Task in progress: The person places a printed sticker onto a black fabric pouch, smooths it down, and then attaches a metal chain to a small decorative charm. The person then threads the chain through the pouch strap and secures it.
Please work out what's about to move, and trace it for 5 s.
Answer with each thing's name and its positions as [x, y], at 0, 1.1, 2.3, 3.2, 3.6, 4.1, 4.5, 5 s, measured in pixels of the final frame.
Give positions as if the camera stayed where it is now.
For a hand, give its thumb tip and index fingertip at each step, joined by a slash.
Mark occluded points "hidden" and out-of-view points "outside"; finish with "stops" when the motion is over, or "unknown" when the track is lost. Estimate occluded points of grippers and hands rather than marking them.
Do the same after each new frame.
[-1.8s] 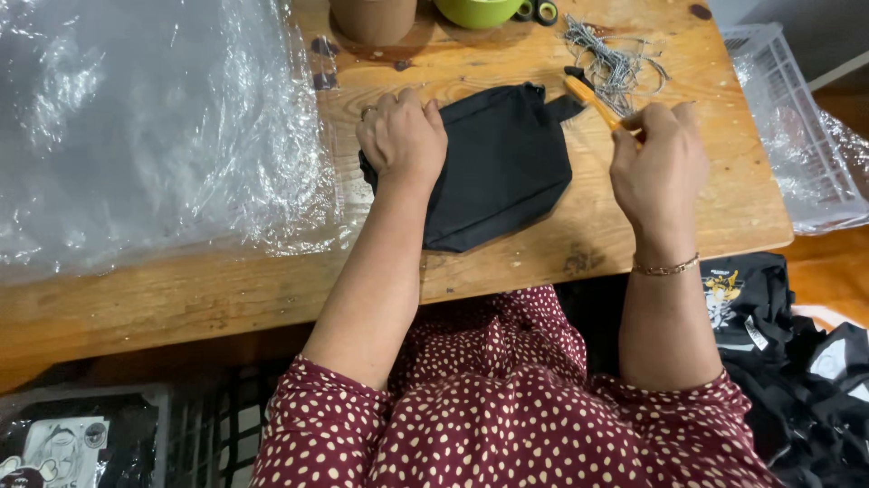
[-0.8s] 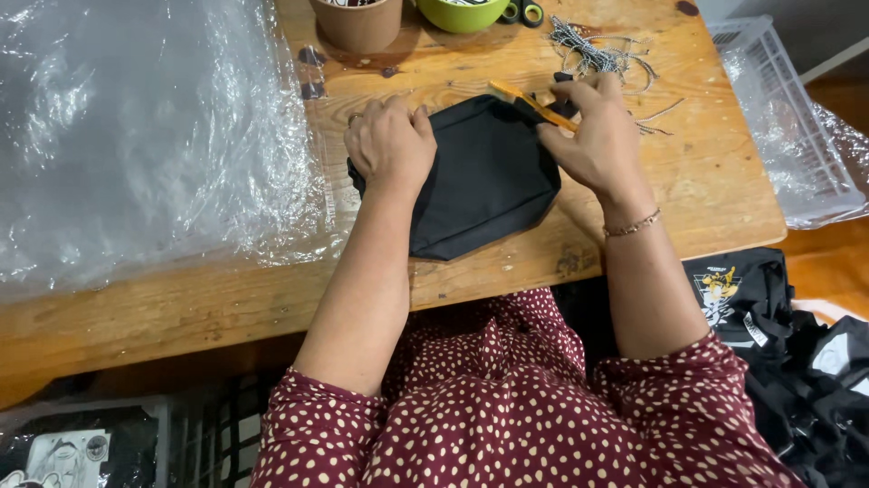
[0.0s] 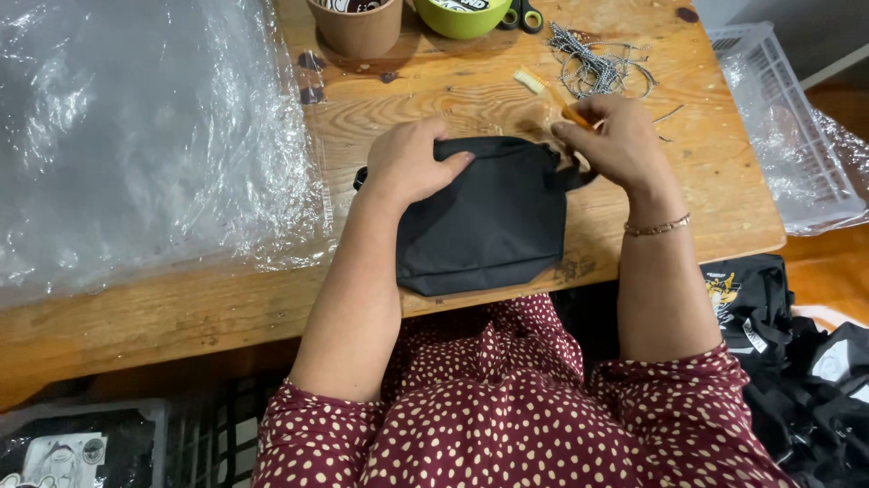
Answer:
black fabric pouch with white print: [481, 214] [483, 218] [469, 159] [477, 182] [475, 181] [464, 159] [465, 173] [467, 170]
orange toothbrush: [568, 111] [607, 118] stops
left hand: [467, 157]/[442, 159] [474, 166]/[468, 158] [440, 121]/[443, 80] [457, 139]/[449, 122] [446, 150]/[436, 139] [383, 124]/[374, 96] [457, 136]/[421, 105] [485, 172]/[457, 122]
right hand: [556, 130]/[564, 117] [513, 177]/[515, 158] [476, 118]/[487, 92] [497, 86]/[523, 99] [509, 99]/[535, 110] [537, 93]/[551, 88] [535, 106]/[555, 106] [469, 117]/[465, 97]

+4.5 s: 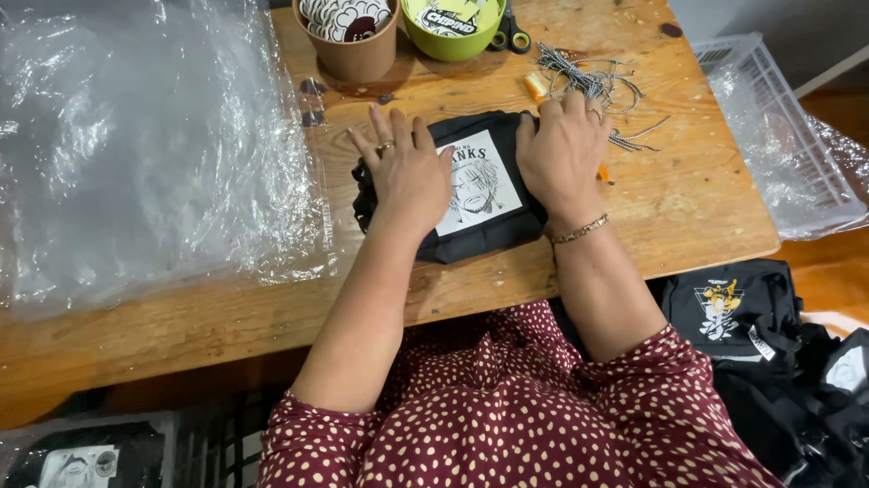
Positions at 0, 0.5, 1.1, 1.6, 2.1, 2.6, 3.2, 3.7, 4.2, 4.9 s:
left hand: [450, 150]/[415, 122] [478, 184]/[450, 138] [490, 179]/[455, 129] [488, 178]/[457, 136] [490, 178]/[459, 133] [489, 174]/[456, 128] [469, 183]/[449, 134] [470, 175]/[448, 131] [468, 169]/[440, 131] [465, 177]/[440, 131]
right hand: [524, 120]/[544, 120] [461, 132]/[458, 114] [473, 124]/[483, 115] [473, 131]/[473, 120] [470, 127]/[470, 120] [473, 121]/[474, 114] [450, 149]/[451, 123] [453, 144]/[457, 116] [458, 147]/[461, 116] [464, 136]/[452, 117]

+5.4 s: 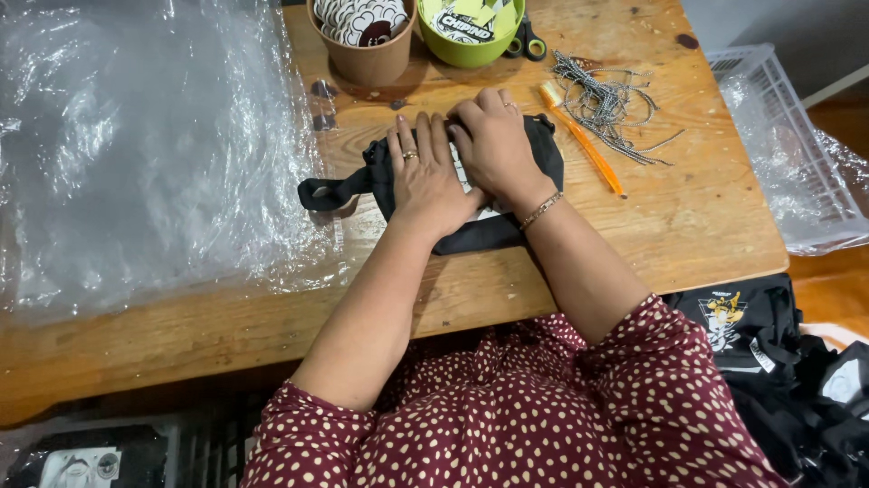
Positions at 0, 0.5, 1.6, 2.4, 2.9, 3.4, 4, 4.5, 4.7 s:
left hand: [490, 185]/[435, 117] [451, 157]/[434, 135] [452, 150]/[437, 142] [450, 146]/[437, 138] [446, 128]/[439, 110] [461, 160]/[453, 116] [474, 150]/[458, 112] [465, 148]/[453, 110] [464, 141]/[453, 112]
right hand: [451, 125]/[452, 117] [459, 114]/[476, 129] [443, 119]/[460, 133] [442, 117]/[461, 130] [445, 127]/[452, 104] [435, 151]/[463, 110] [477, 174]/[525, 121] [479, 168]/[523, 123] [445, 210]/[471, 158]

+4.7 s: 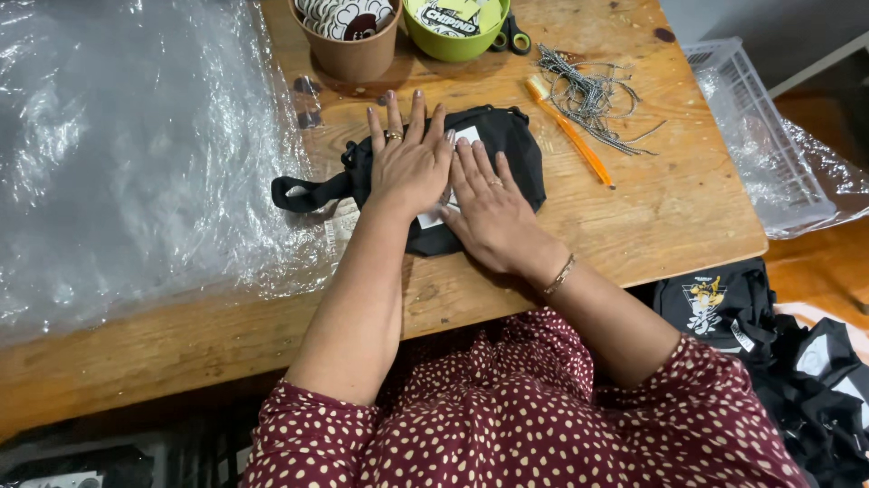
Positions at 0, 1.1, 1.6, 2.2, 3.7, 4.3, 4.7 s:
black fabric pouch with white print: [449, 179] [465, 179] [451, 209] [452, 215] [456, 220] stops
left hand: [454, 136]/[441, 107] [457, 140]/[429, 99] [423, 129]/[386, 119] [396, 88]/[396, 147] [407, 100]/[355, 55] [434, 119]/[415, 132] [428, 114]/[424, 131]
right hand: [438, 207]/[461, 154] [519, 156]/[528, 154] [449, 140]/[463, 125] [438, 138]/[434, 118] [458, 149]/[448, 128] [463, 149]/[456, 118] [455, 148]/[455, 119]

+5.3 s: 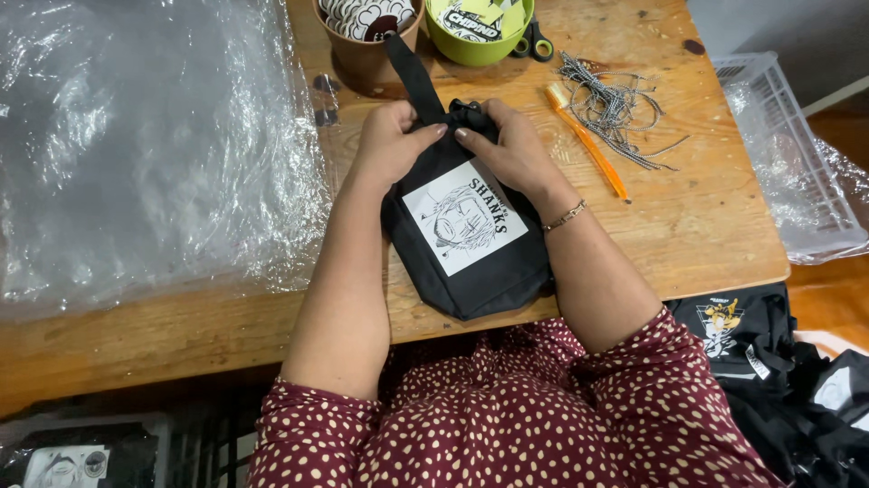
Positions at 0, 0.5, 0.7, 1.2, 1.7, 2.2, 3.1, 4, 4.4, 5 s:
black fabric pouch with white print: [466, 218] [466, 216] [467, 212] [456, 232] [457, 242] [471, 251] [469, 265] stops
left hand: [450, 128]/[443, 130] [443, 124]/[439, 130] [444, 115]/[428, 136] [432, 123]/[436, 141] [442, 126]/[436, 122] [474, 138]/[451, 106] [482, 144]/[475, 162] [471, 139]/[466, 154] [479, 139]/[466, 159] [479, 136]/[469, 158]
right hand: [460, 134]/[471, 126] [463, 120]/[472, 123] [468, 119]/[481, 124] [455, 140]/[475, 142] [447, 155]/[466, 151] [471, 97]/[475, 107] [510, 77]/[501, 97] [482, 88]/[498, 124] [500, 82]/[516, 109] [514, 74]/[518, 110]

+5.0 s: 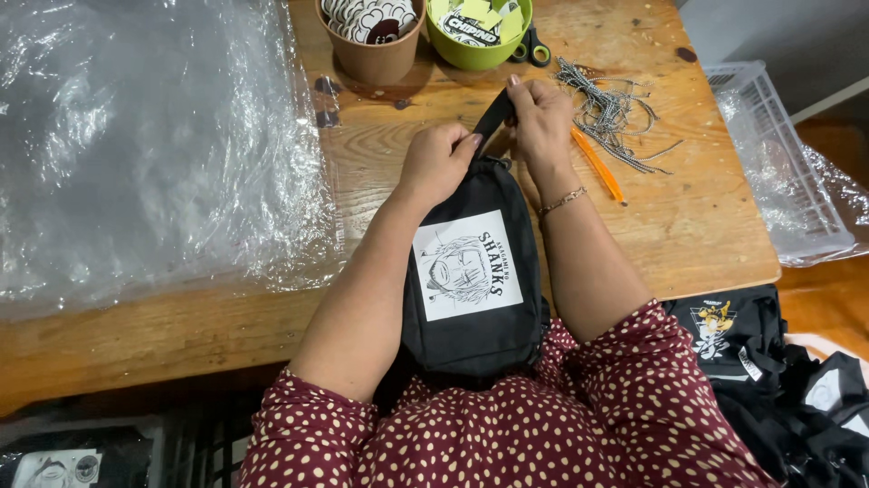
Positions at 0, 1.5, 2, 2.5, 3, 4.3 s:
black fabric pouch with white print: [468, 266] [475, 205] [484, 159] [483, 168] [489, 199] [450, 212]
left hand: [477, 136]/[467, 158] [476, 153]/[455, 129] [426, 136]/[424, 123] [475, 164]/[447, 118] [486, 190]/[477, 130] [475, 145]/[433, 113]
right hand: [512, 76]/[516, 111] [541, 152]/[513, 138] [470, 128]/[476, 100] [493, 113]/[518, 91] [491, 147]/[461, 112] [477, 163]/[487, 152]

